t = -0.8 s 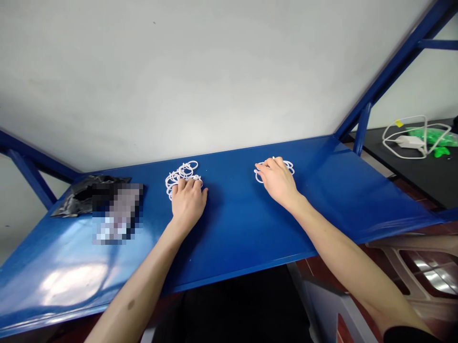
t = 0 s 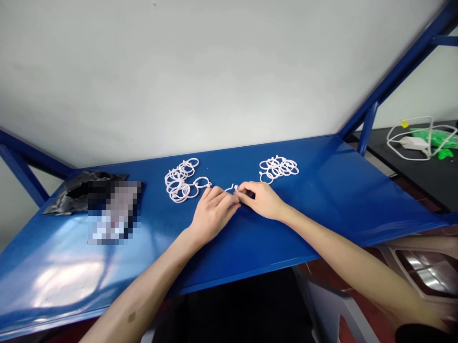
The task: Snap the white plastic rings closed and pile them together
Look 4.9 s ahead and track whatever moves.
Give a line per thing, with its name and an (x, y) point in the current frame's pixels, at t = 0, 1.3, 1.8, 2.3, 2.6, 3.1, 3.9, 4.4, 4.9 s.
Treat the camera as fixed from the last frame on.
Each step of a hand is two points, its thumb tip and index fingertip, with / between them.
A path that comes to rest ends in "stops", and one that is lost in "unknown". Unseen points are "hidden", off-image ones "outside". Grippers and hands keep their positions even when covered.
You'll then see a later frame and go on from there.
white plastic ring: (230, 193) (235, 203) (279, 160) hidden hidden hidden hidden hidden hidden
white plastic ring: (202, 183) (202, 183) (203, 185) (221, 182) (233, 187) (229, 189) (235, 186) (235, 197) (235, 201)
left hand: (238, 202)/(236, 205) (234, 196)/(232, 204) (210, 188)/(208, 187) (226, 192)/(225, 190) (235, 201)/(237, 197) (227, 187)/(228, 188) (226, 188)/(227, 185) (231, 191)/(231, 194) (229, 196)/(229, 201)
right hand: (234, 194)/(236, 198) (239, 197)/(236, 199) (279, 154)/(277, 158) (257, 168)/(253, 166) (237, 190)/(232, 185) (240, 190)/(238, 188) (240, 187)/(234, 180) (237, 193)/(232, 193) (238, 199)/(232, 201)

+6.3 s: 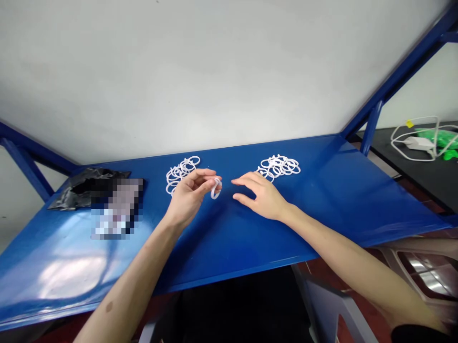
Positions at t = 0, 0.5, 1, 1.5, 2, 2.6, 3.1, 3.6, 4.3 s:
white plastic ring: (216, 188) (225, 195) (229, 189) (232, 192) (232, 194) (270, 169) hidden hidden hidden
white plastic ring: hidden hidden hidden hidden hidden hidden (225, 186) (236, 184) (226, 188)
left hand: (217, 180)/(214, 175) (225, 184)/(220, 180) (228, 184)/(224, 181) (231, 186)/(231, 189) (234, 189)/(233, 191) (203, 188)/(206, 181) (230, 191)/(232, 187) (227, 189)/(226, 183) (229, 184)/(224, 188)
right hand: (234, 196)/(231, 184) (226, 208)/(232, 186) (235, 192)/(236, 190) (237, 188)/(231, 187) (235, 192)/(229, 192) (266, 162)/(267, 163) (238, 187)/(236, 189) (238, 186)/(240, 190) (232, 202)/(231, 197)

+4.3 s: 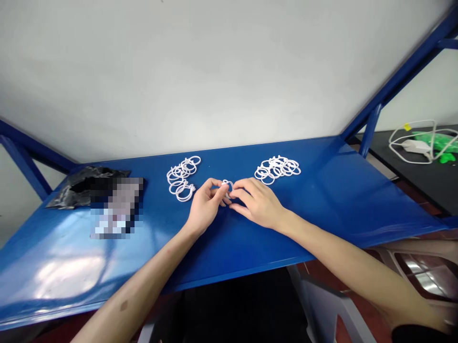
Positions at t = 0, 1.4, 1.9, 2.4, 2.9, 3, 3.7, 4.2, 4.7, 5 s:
white plastic ring: (227, 189) (237, 198) (240, 193) (272, 167) hidden hidden hidden hidden hidden hidden
white plastic ring: hidden hidden hidden hidden hidden hidden (224, 200) (232, 192) (248, 200) (248, 202)
white plastic ring: hidden hidden hidden hidden (203, 186) (203, 184) (220, 186) (219, 189) (204, 189) (202, 191)
left hand: (230, 184)/(225, 188) (233, 193)/(235, 197) (229, 191)/(231, 187) (198, 190)/(199, 187) (200, 184)/(201, 178) (199, 182)/(199, 176) (216, 180)/(219, 178) (217, 182)/(217, 180) (212, 183)/(212, 177) (243, 207)/(249, 201)
right hand: (232, 203)/(232, 197) (239, 194)/(235, 196) (240, 186)/(236, 186) (269, 161)/(267, 159) (248, 178)/(245, 176) (246, 181)/(242, 178) (232, 201)/(229, 189) (237, 197)/(241, 198) (245, 193)/(245, 194) (241, 192)/(242, 195)

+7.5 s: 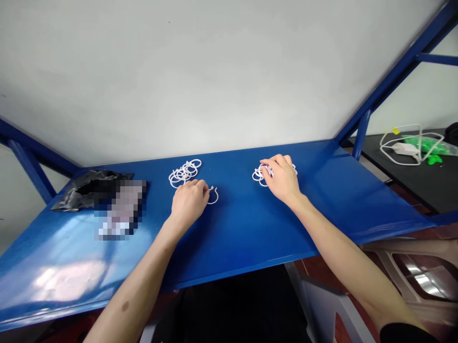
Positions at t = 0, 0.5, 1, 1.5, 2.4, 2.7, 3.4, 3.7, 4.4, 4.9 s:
white plastic ring: (210, 196) (233, 197) (233, 192) (231, 190) (235, 196) (237, 201) (269, 168) (270, 168) hidden hidden
white plastic ring: (183, 192) (183, 192) (183, 192) (183, 192) (183, 192) (183, 192) (186, 192) (187, 192) (229, 198) (235, 193)
left hand: (207, 190)/(208, 192) (229, 194)/(226, 198) (237, 194)/(236, 198) (233, 188)/(233, 199) (234, 191)/(233, 196) (233, 197)/(234, 203) (186, 187)/(187, 181) (188, 189)/(190, 186) (226, 192)/(223, 194) (205, 176)/(192, 168)
right hand: (262, 166)/(259, 163) (237, 193)/(237, 195) (236, 195)/(231, 185) (233, 201)/(237, 194) (238, 193)/(233, 193) (238, 198)/(232, 201) (268, 161)/(263, 161) (268, 161)/(262, 159) (234, 201)/(235, 198) (241, 190)/(237, 188)

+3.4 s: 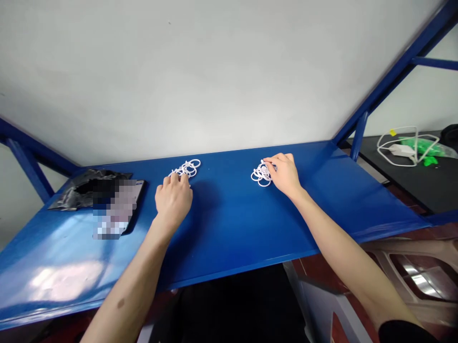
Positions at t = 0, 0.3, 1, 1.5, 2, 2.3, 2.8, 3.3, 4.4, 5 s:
white plastic ring: (184, 191) (186, 191) (228, 198) (234, 192) (235, 193) (232, 194) (232, 198) (252, 173) hidden hidden
left hand: (185, 186)/(185, 181) (186, 189)/(189, 186) (225, 192)/(222, 194) (204, 175)/(191, 167) (204, 177)/(191, 169) (224, 185)/(225, 182) (232, 194)/(236, 201) (218, 182)/(216, 175) (194, 182)/(193, 181) (230, 190)/(228, 191)
right hand: (266, 161)/(261, 161) (266, 161)/(261, 159) (233, 200)/(234, 197) (239, 189)/(235, 188) (239, 189)/(236, 187) (238, 191)/(234, 187) (236, 195)/(232, 199) (254, 168)/(251, 170) (247, 178)/(242, 180) (232, 207)/(228, 186)

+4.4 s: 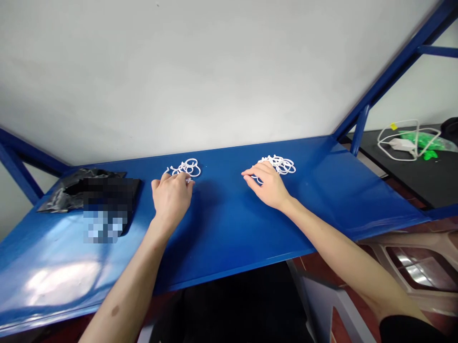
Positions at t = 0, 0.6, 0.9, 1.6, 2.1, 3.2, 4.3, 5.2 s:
white plastic ring: hidden (233, 194) (235, 189) (239, 195) (237, 196) (273, 163) hidden hidden
white plastic ring: hidden hidden hidden hidden hidden hidden (238, 190) (237, 200)
left hand: (191, 181)/(191, 180) (228, 188)/(226, 189) (229, 188)/(226, 191) (233, 190)/(233, 196) (232, 188)/(233, 196) (192, 179)/(197, 177) (228, 188)/(227, 186) (229, 192)/(233, 200)
right hand: (246, 176)/(241, 177) (231, 206)/(227, 184) (237, 190)/(231, 189) (237, 188)/(229, 190) (237, 190)/(235, 193) (268, 157)/(269, 159) (239, 184)/(238, 185) (236, 195)/(233, 199)

